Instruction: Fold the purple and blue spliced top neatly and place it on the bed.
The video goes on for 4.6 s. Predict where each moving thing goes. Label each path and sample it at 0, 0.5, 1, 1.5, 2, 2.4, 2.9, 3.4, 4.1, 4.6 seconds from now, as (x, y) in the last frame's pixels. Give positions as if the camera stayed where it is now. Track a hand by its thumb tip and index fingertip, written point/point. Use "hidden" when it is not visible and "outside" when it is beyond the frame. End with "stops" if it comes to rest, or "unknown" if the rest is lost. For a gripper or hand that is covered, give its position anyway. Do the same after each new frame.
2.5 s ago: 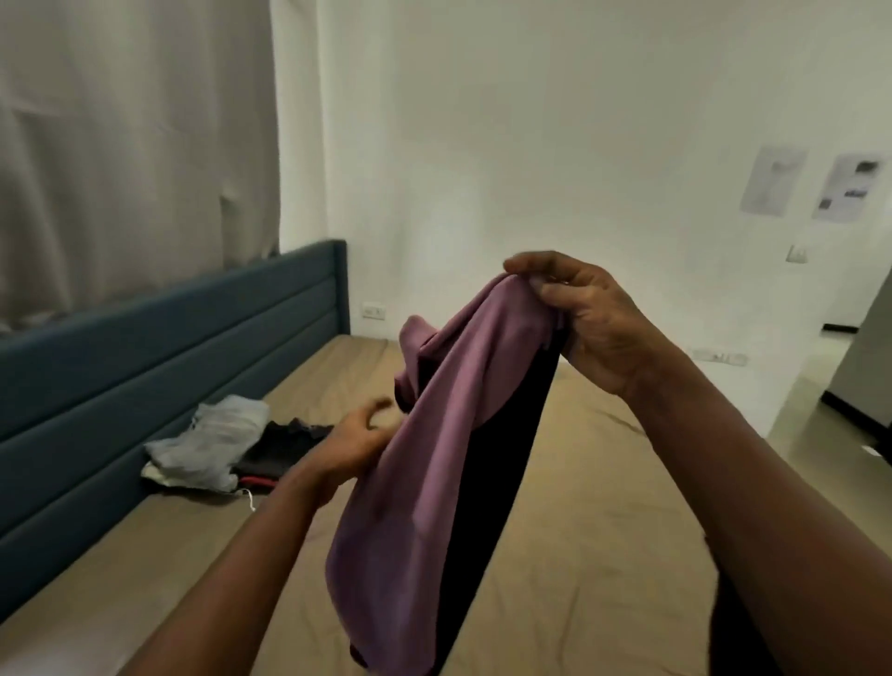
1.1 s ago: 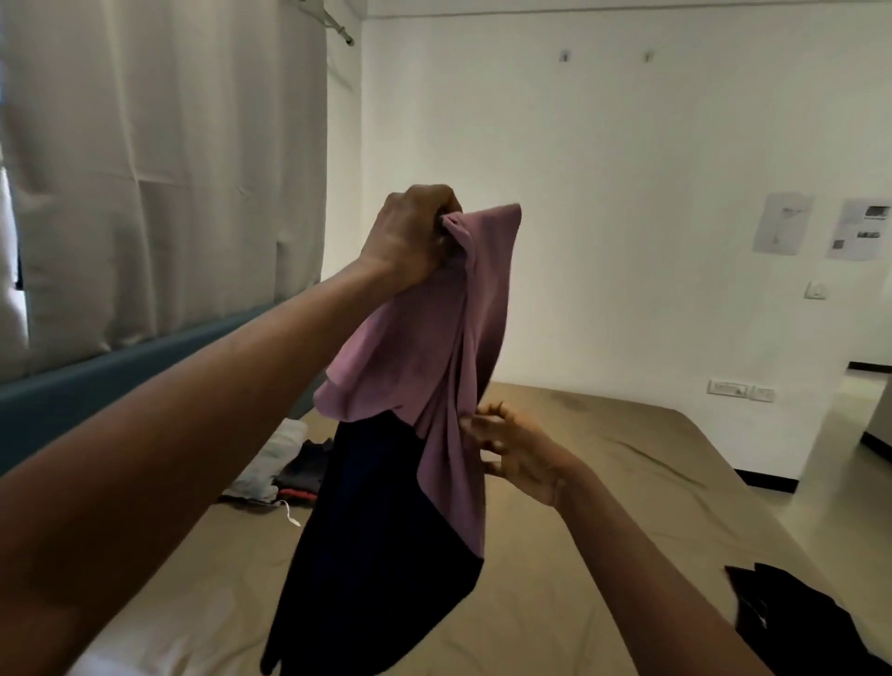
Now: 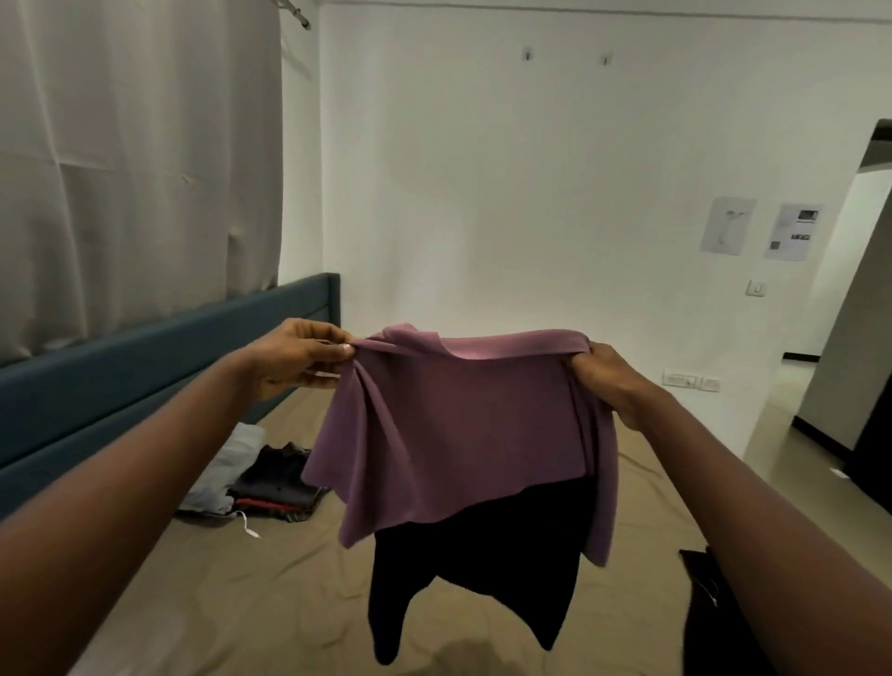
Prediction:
purple and navy top: (471, 481) (439, 478) (421, 500) (421, 523) (364, 528) (360, 568) (368, 550) (366, 564) (406, 560) (399, 620)
left hand: (349, 355)/(357, 352) (345, 337)/(358, 329) (367, 375)/(348, 362) (333, 375)/(300, 382) (322, 396)/(314, 400) (269, 373)/(256, 386) (238, 400)/(233, 440) (138, 397)/(156, 437) (347, 467)/(345, 478) (354, 512)/(352, 521)
right hand: (569, 352)/(553, 355) (545, 330)/(520, 339) (541, 373)/(527, 362) (565, 412)/(557, 411) (535, 402)/(519, 399) (532, 432)/(532, 430) (539, 441)/(538, 458) (573, 456)/(572, 474) (475, 488)/(479, 493) (461, 523)/(469, 529)

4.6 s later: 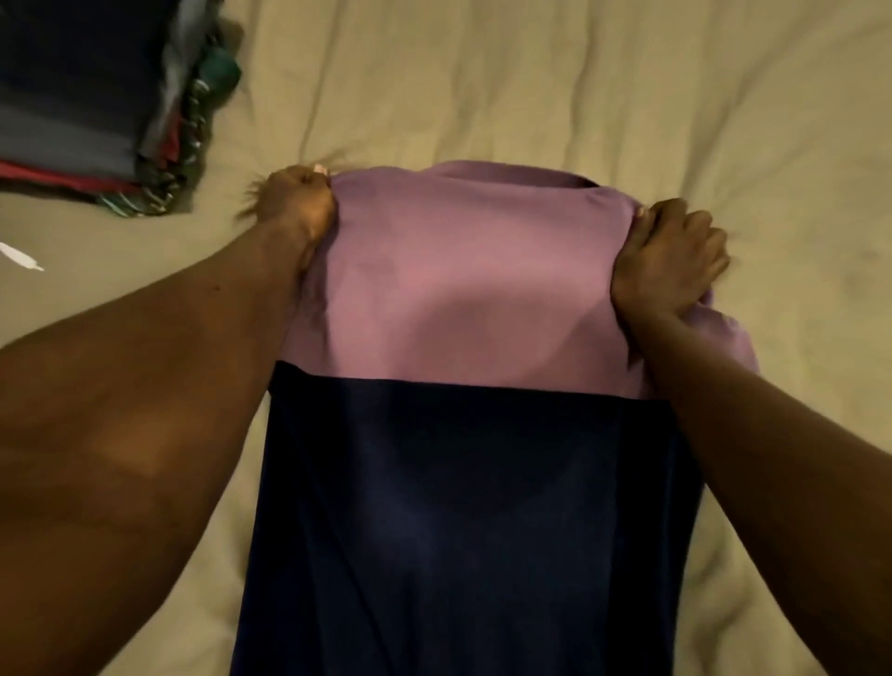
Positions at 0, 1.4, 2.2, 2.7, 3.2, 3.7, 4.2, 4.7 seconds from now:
purple and navy top: (474, 446) (472, 585) (473, 645) (466, 616) (467, 553) (467, 485) (478, 418) (465, 404)
left hand: (320, 165)/(326, 186) outside outside outside (380, 532)/(346, 447) (298, 217)/(243, 195) (290, 134)/(259, 146) (284, 135)/(257, 150)
right hand: (652, 215)/(663, 227) outside outside outside (583, 587)/(634, 522) (696, 292)/(736, 300) (777, 213)/(798, 210) (587, 127)/(589, 157)

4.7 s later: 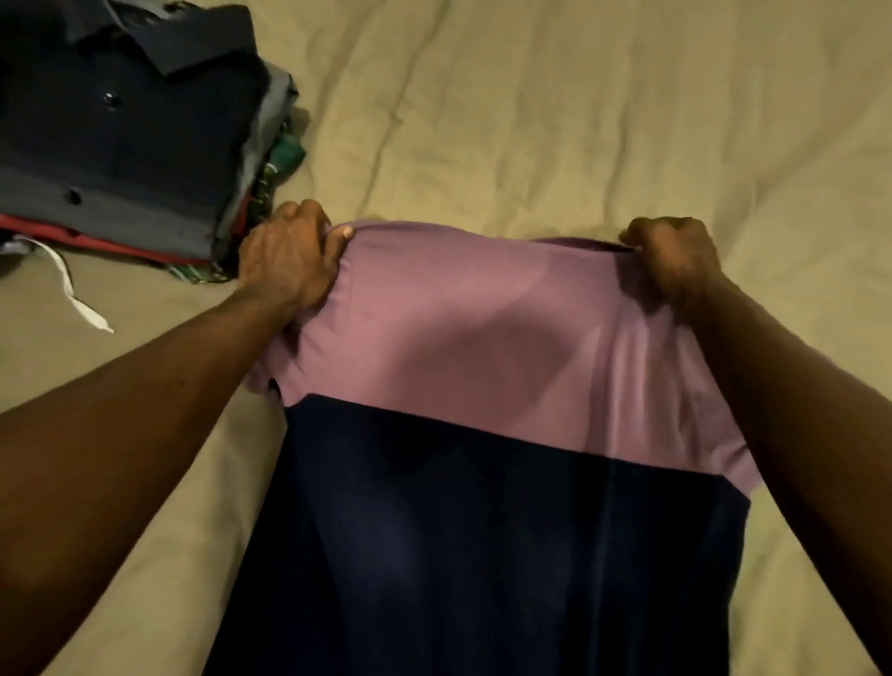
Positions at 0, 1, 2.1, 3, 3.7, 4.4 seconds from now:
purple and navy top: (495, 481) (459, 501) (542, 599) (529, 635) (534, 622) (539, 492)
left hand: (348, 225)/(320, 232) (373, 300)/(352, 267) outside outside (476, 647)/(435, 590) (438, 240)/(404, 242)
right hand: (621, 239)/(619, 259) (417, 286)/(374, 314) (471, 464)/(446, 421) outside/(444, 655) (504, 521)/(470, 466) (621, 332)/(639, 314)

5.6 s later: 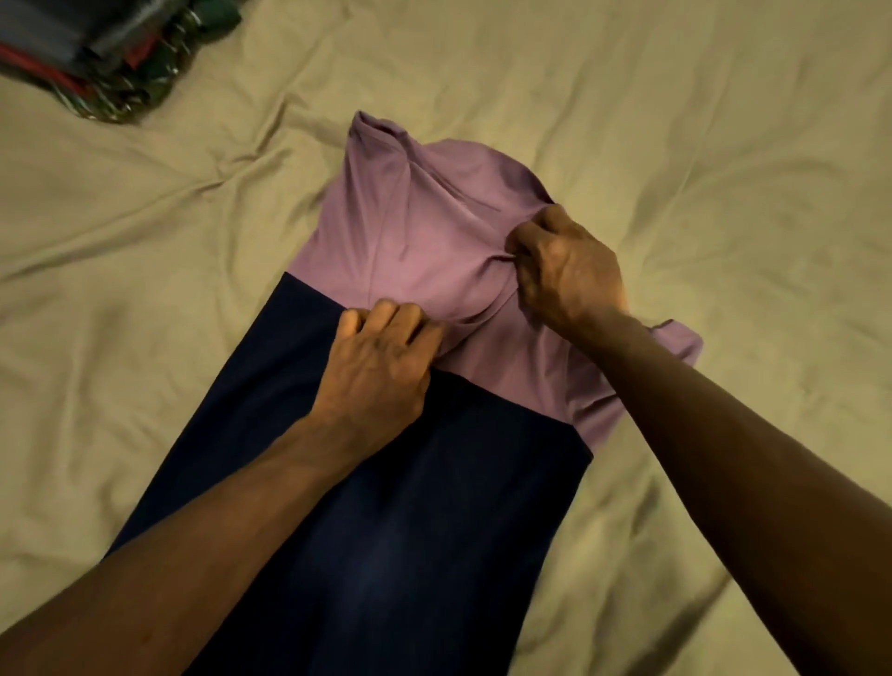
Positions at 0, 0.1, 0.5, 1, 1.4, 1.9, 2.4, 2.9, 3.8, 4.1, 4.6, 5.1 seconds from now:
purple and navy top: (418, 425) (425, 423) (387, 405) (403, 450) (394, 417) (411, 407) (380, 411) (402, 405) (429, 437) (411, 430) (369, 416) (356, 426)
left hand: (416, 361)/(433, 330) (419, 367)/(435, 350) (368, 133)/(355, 146) (462, 364)/(451, 324) (453, 353)/(451, 343) (312, 259)/(302, 251) (436, 420)/(429, 396) (574, 354)/(547, 332) (629, 377)/(626, 422) (435, 294)/(452, 295) (394, 292)/(375, 299) (343, 291)/(351, 294)
right hand: (523, 251)/(515, 244) (553, 252)/(538, 244) (520, 264)/(528, 239) (530, 220)/(537, 237) (508, 217)/(520, 238) (384, 172)/(396, 164) (579, 308)/(635, 293) (649, 378)/(658, 373) (680, 332)/(668, 343) (564, 205)/(561, 241) (564, 233)/(577, 233) (524, 272)/(523, 248)

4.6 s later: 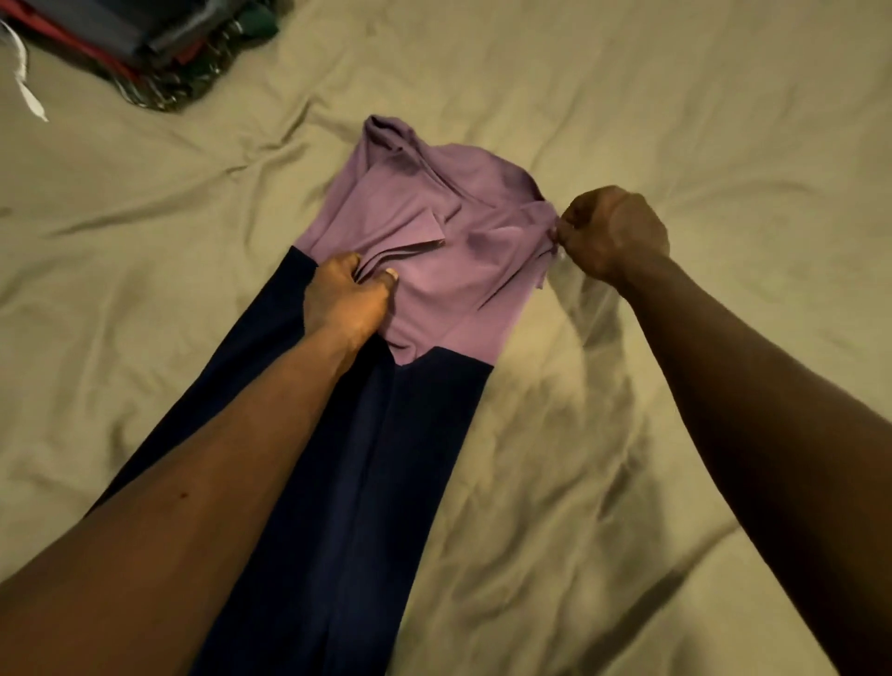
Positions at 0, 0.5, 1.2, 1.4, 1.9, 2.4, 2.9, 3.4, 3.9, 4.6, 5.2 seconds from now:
purple and navy top: (362, 383) (350, 392) (318, 455) (305, 492) (265, 510) (276, 480) (284, 459) (265, 460) (313, 420) (345, 346) (348, 324)
left hand: (393, 270)/(376, 277) (347, 266)/(354, 269) (353, 664)/(321, 647) (312, 665)/(294, 675) outside outside (240, 614)/(198, 624) (138, 610)/(126, 555) (283, 397)/(253, 357) (302, 134)/(299, 164) (357, 142)/(341, 139)
right hand: (551, 227)/(565, 229) (513, 260)/(516, 241) (386, 469)/(358, 408) (333, 448)/(348, 399) (351, 552)/(376, 539) (288, 644)/(335, 640) (343, 336)/(373, 291) (343, 306)/(354, 283) (410, 367)/(424, 336) (399, 285)/(472, 246) (321, 220)/(324, 209)

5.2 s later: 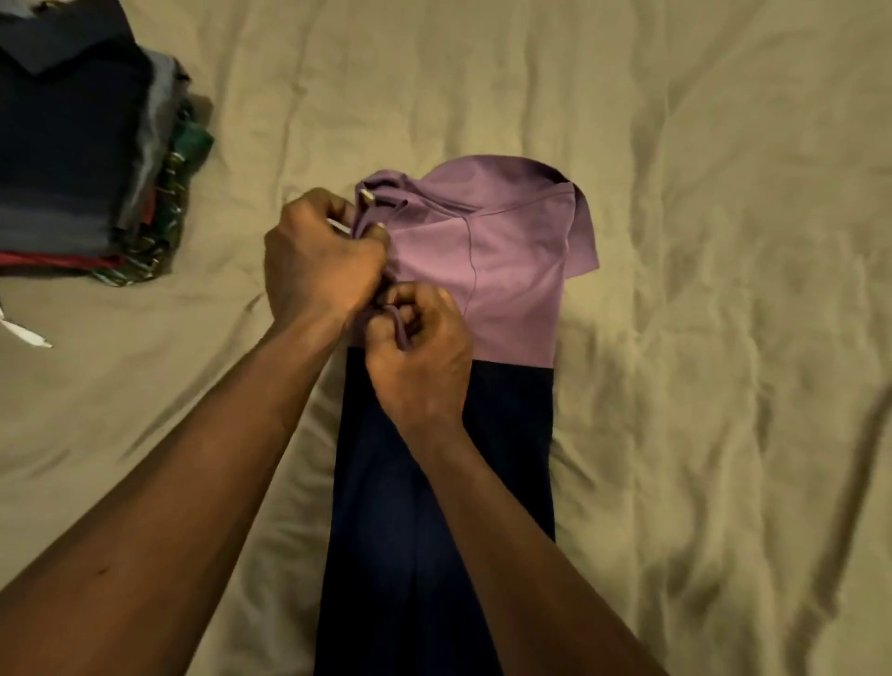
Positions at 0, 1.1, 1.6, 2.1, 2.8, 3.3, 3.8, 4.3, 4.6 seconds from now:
purple and navy top: (460, 404) (459, 476) (449, 530) (454, 608) (451, 390) (459, 380) (479, 238) (459, 233) (449, 236)
left hand: (379, 224)/(360, 227) (434, 446)/(417, 438) outside outside (369, 417)/(337, 409) (353, 465)/(347, 432) (424, 120)/(422, 155) (565, 181)/(512, 213) (503, 203)/(465, 196)
right hand: (383, 318)/(383, 307) (497, 364)/(503, 370) outside outside (526, 431)/(558, 430) (536, 477)/(549, 458) (577, 144)/(571, 184) (517, 254)/(495, 229) (557, 272)/(543, 255)

